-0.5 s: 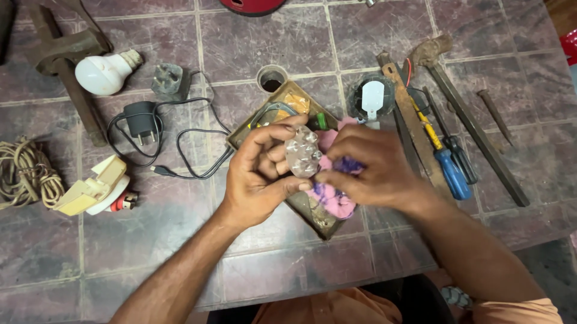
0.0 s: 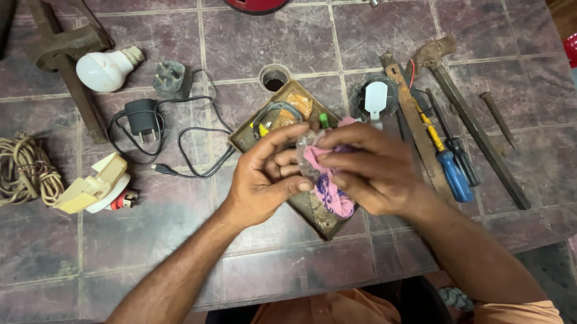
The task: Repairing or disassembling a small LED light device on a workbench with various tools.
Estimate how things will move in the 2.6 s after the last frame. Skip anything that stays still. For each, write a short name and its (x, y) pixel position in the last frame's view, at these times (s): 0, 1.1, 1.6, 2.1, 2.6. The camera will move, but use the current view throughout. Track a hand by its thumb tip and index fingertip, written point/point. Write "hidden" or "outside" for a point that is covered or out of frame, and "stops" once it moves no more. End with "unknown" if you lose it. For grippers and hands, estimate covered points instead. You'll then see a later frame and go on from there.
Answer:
clear round plastic LED lens: (307, 154) (305, 151) (307, 156) (299, 159) (303, 165)
pink and purple cloth: (332, 180) (341, 172) (329, 185) (325, 181) (325, 170)
left hand: (307, 183)/(304, 128) (299, 172)/(302, 117) (308, 184)/(306, 132) (307, 185)/(289, 140) (315, 191)/(296, 142)
right hand: (327, 184)/(332, 158) (355, 145)/(350, 139) (317, 179)/(312, 174) (313, 178)/(316, 166) (320, 176)/(315, 159)

